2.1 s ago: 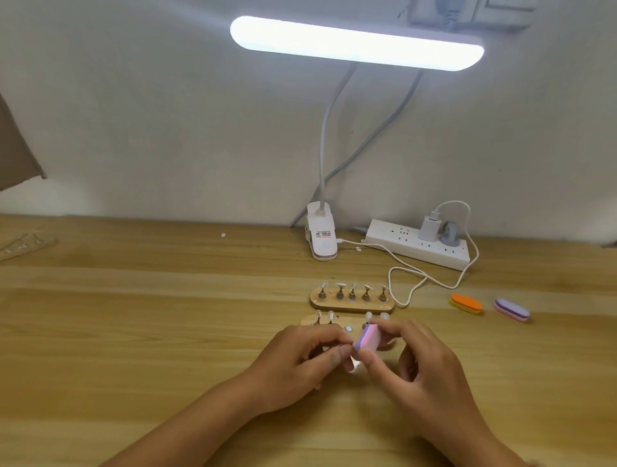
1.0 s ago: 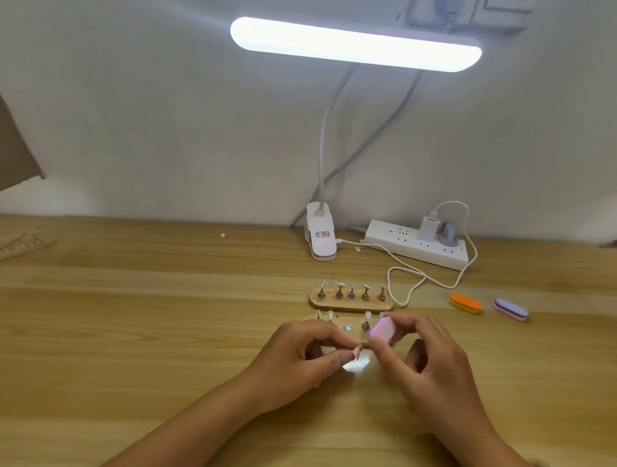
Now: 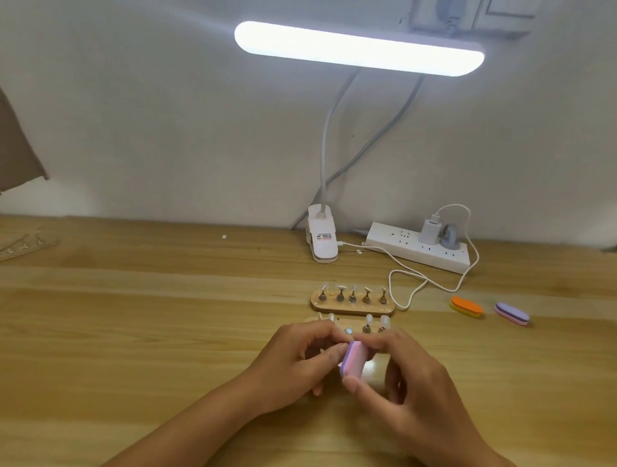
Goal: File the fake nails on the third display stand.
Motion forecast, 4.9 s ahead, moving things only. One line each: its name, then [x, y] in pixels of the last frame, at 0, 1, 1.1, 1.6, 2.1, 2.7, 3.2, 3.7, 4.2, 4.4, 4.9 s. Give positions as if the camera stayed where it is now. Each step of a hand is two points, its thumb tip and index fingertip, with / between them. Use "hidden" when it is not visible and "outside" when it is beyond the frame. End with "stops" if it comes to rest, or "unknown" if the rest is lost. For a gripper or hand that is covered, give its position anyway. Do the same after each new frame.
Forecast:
pink and purple nail buffer: [354, 360] [360, 354] [356, 358] [352, 366] [357, 358] [350, 365] [365, 349] [369, 345] [368, 343] [357, 354] [352, 360]
metal peg with fake nail: hidden hidden hidden hidden hidden hidden hidden [353, 354] [351, 347] [350, 345] [348, 339]
left hand: [343, 345]/[353, 351] [344, 349]/[352, 356] [344, 348]/[353, 355] [346, 351]/[360, 356] [345, 355]/[358, 355] [345, 356]/[353, 354] [349, 363]/[353, 361] [348, 355]/[353, 355] [344, 346]/[348, 353] [344, 344]/[348, 351] [342, 340]/[346, 351]
right hand: [347, 384]/[351, 346] [350, 373]/[358, 345] [349, 378]/[355, 347] [344, 388]/[353, 353] [344, 380]/[355, 348] [342, 381]/[349, 352] [350, 365]/[362, 346] [360, 359]/[366, 344] [352, 366]/[363, 338] [344, 377]/[356, 342] [347, 384]/[348, 342]

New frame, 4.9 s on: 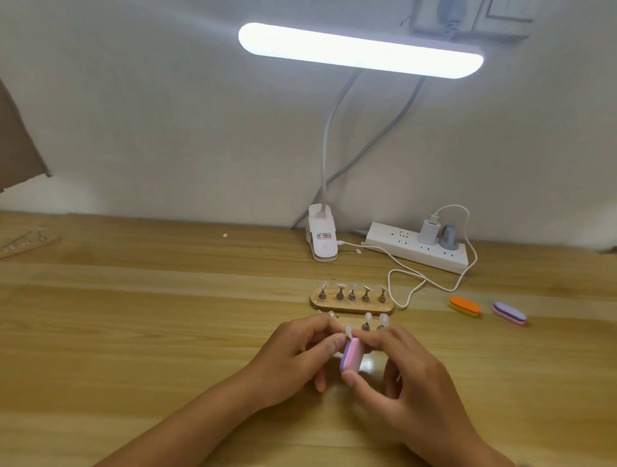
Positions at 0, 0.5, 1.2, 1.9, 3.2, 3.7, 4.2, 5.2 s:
pink and purple nail buffer: [352, 356] [355, 351] [361, 343] [358, 347] [399, 367] [404, 359] [404, 359] [394, 366]
wooden nail display stand: [351, 327] [351, 327] [351, 327] [351, 327] [351, 327] [353, 338] [359, 347] [350, 340]
metal peg with fake nail: [348, 336] hidden hidden hidden [363, 348] [366, 343] [369, 342] [350, 330]
left hand: [342, 338]/[346, 348] [344, 345]/[353, 355] [344, 343]/[355, 352] [343, 345]/[351, 355] [348, 343]/[340, 326] [343, 355]/[336, 320] [349, 366]/[343, 330] [351, 365]/[344, 341]
right hand: [346, 380]/[348, 339] [348, 373]/[351, 333] [351, 364]/[357, 330] [349, 366]/[358, 332] [358, 360]/[362, 351] [366, 352]/[371, 342] [368, 349]/[373, 340] [361, 358]/[365, 349]

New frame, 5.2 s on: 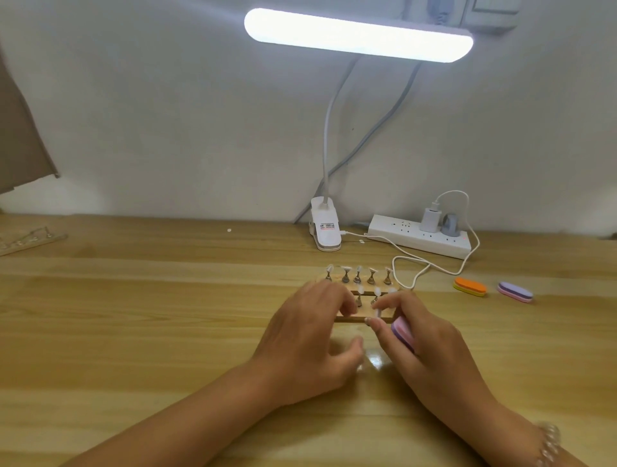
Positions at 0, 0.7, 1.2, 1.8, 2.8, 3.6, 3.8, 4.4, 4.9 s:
pink and purple nail buffer: [404, 333] [389, 318] [365, 320] [366, 327] [378, 317] [371, 319] [373, 326] [364, 333] [365, 325]
left hand: [360, 336]/[352, 313] [361, 331]/[370, 336] [352, 321]/[363, 330] [350, 330]/[365, 331] [354, 326]/[365, 335] [352, 327]/[358, 328] [355, 329]/[360, 334] [352, 329]/[364, 335] [351, 323]/[364, 329]
right hand: [370, 328]/[374, 318] [380, 324]/[380, 309] [363, 341]/[354, 297] [358, 349]/[366, 325] [366, 336]/[377, 317] [361, 336]/[366, 312] [361, 344]/[362, 315] [352, 347]/[364, 320] [360, 343]/[355, 300]

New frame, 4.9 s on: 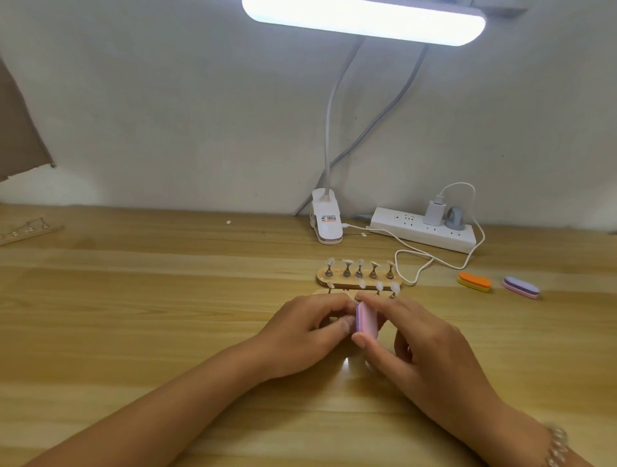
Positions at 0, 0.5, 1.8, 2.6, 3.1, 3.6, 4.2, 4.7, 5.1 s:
pink and purple nail buffer: [366, 321] [374, 313] [361, 329] [379, 310] [372, 318] [368, 323] [363, 327] [375, 313] [359, 334]
right hand: [361, 340]/[356, 295] [361, 342]/[374, 307] [353, 352]/[362, 317] [365, 331]/[379, 305] [358, 337]/[368, 315] [355, 343]/[366, 319] [355, 348]/[364, 320] [359, 336]/[372, 312] [348, 355]/[361, 326]

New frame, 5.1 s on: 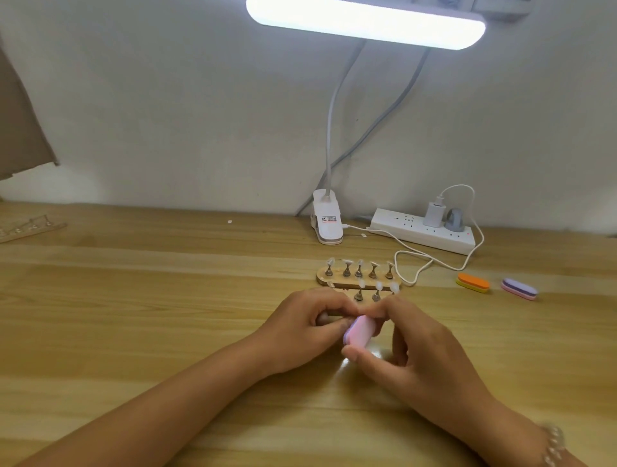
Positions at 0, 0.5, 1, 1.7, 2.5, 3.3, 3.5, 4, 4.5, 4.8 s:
pink and purple nail buffer: [359, 332] [369, 330] [390, 310] [364, 332] [372, 321] [398, 334] [399, 336] [408, 329] [398, 332] [407, 320]
wooden nail display stand: [360, 302] [360, 302] [360, 302] [360, 302] [360, 302] [360, 302] [360, 302] [360, 303] [373, 322] [376, 326]
left hand: [350, 322]/[364, 315] [354, 326]/[367, 318] [357, 324]/[367, 319] [349, 324]/[365, 318] [351, 322]/[364, 316] [364, 321]/[363, 317] [364, 326]/[366, 318] [344, 306]/[338, 294] [353, 316]/[354, 313] [360, 317]/[366, 315]
right hand: [347, 352]/[360, 324] [352, 349]/[374, 325] [368, 325]/[392, 309] [350, 349]/[367, 329] [354, 339]/[369, 317] [378, 329]/[386, 330] [357, 332]/[370, 322] [370, 321]/[375, 310] [360, 328]/[365, 300] [395, 342]/[397, 304]

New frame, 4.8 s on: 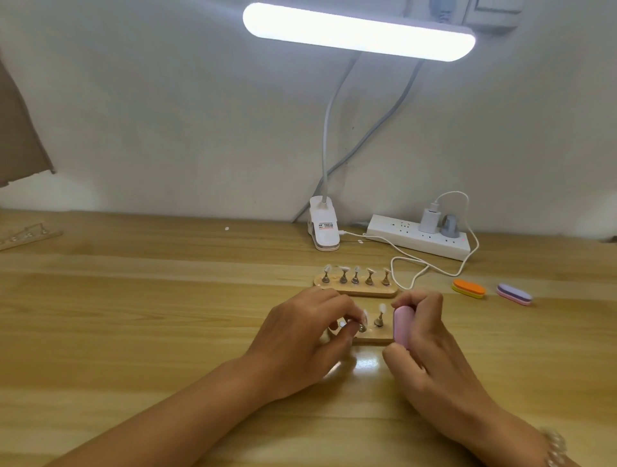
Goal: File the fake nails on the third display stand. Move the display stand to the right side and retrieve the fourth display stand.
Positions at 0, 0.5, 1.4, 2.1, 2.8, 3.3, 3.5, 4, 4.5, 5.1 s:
pink and purple nail buffer: [403, 326] [381, 324] [369, 328] [382, 312] [359, 376] [359, 376] [359, 376] [400, 341] [552, 319] [553, 321]
wooden nail display stand: [373, 331] [373, 331] [373, 331] [373, 331] [374, 329] [382, 328] [427, 321] outside outside outside
metal peg with fake nail: [380, 318] [380, 318] [380, 318] [380, 318] [380, 318] [380, 318] [423, 307] outside outside outside
metal peg with fake nail: [362, 324] [363, 319] hidden [364, 318] [362, 323] [362, 323] [403, 313] outside outside outside
left hand: [357, 324]/[363, 322] [360, 323]/[360, 318] [355, 321]/[370, 319] [357, 312]/[363, 315] [348, 324]/[348, 322] [348, 327]/[346, 320] [371, 344]/[343, 306] [428, 362]/[423, 327] [570, 317]/[553, 310] [576, 319]/[557, 312]
right hand: [391, 349]/[393, 311] [358, 342]/[376, 312] [350, 347]/[368, 318] [358, 329]/[381, 308] [415, 343]/[429, 322] [408, 340]/[411, 318] [460, 333]/[458, 309] outside outside [601, 266]/outside

